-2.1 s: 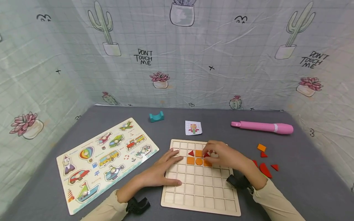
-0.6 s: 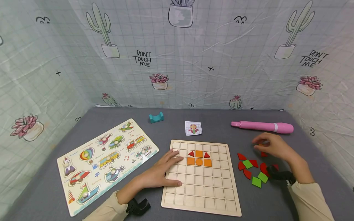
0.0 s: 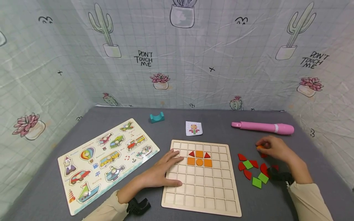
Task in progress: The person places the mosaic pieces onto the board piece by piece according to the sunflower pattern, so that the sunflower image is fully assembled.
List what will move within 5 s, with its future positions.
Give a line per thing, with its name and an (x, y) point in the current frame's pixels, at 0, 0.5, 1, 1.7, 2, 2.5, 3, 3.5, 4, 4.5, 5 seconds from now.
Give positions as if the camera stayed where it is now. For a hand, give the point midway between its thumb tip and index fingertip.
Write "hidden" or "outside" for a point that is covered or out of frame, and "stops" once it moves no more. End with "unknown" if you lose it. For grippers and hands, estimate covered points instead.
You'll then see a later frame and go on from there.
orange square tile: (260, 148) (255, 148) (246, 149) (234, 152) (226, 158) (210, 169) (205, 173) (202, 172) stops
right hand: (257, 149) (252, 150) (244, 151) (231, 155) (222, 160) (208, 172) (203, 176) (201, 176) (200, 176) (201, 175) (214, 165)

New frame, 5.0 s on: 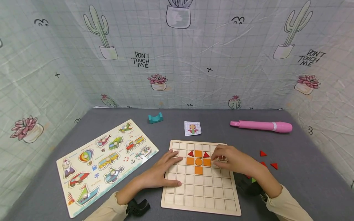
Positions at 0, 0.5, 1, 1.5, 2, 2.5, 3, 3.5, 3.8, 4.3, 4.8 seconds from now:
red triangle tile: (263, 153) (263, 153) (263, 153) (263, 152) (259, 150) (252, 150) (242, 152) (228, 160) (223, 164) (213, 172) (212, 173)
right hand: (213, 165) (232, 153) (251, 149) (259, 155) (253, 154) (248, 153) (238, 155) (225, 164) (218, 169) (210, 176) (210, 176)

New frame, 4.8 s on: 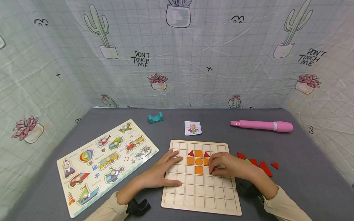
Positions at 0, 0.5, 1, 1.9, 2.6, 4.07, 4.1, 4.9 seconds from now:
red triangle tile: (275, 165) (275, 165) (275, 165) (275, 165) (275, 165) (275, 165) (275, 165) (266, 158)
right hand: (210, 176) (210, 174) (207, 173) (207, 173) (219, 169) (269, 164) (269, 164) (265, 161)

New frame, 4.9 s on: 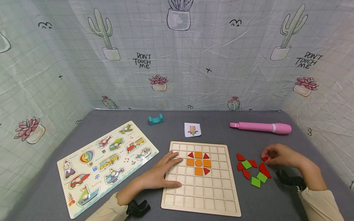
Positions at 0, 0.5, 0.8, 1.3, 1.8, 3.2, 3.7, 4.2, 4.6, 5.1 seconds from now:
red triangle tile: (265, 159) (260, 157) (257, 155) (245, 155) (229, 157) (191, 169) stops
right hand: (264, 162) (259, 161) (256, 158) (244, 157) (226, 160) (191, 175) (190, 174) (194, 171) (207, 170) (226, 167)

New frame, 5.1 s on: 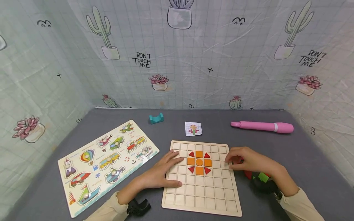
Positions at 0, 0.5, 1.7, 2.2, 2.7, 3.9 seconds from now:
green square tile: (248, 164) (248, 164) (244, 164) (244, 163) (232, 167) (203, 182)
right hand: (227, 167) (244, 167) (242, 167) (241, 166) (230, 170) (203, 187)

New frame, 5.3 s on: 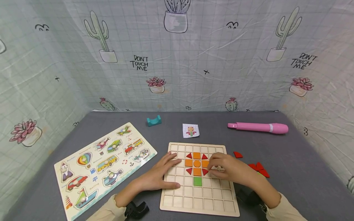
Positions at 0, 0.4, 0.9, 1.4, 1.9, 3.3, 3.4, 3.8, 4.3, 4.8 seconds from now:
red quarter-circle tile: hidden hidden (234, 167) (234, 166) (233, 165) (209, 181) stops
right hand: (209, 175) (220, 166) (230, 170) (232, 169) (232, 167) (209, 185) (208, 187) (207, 186) (210, 183) (224, 169)

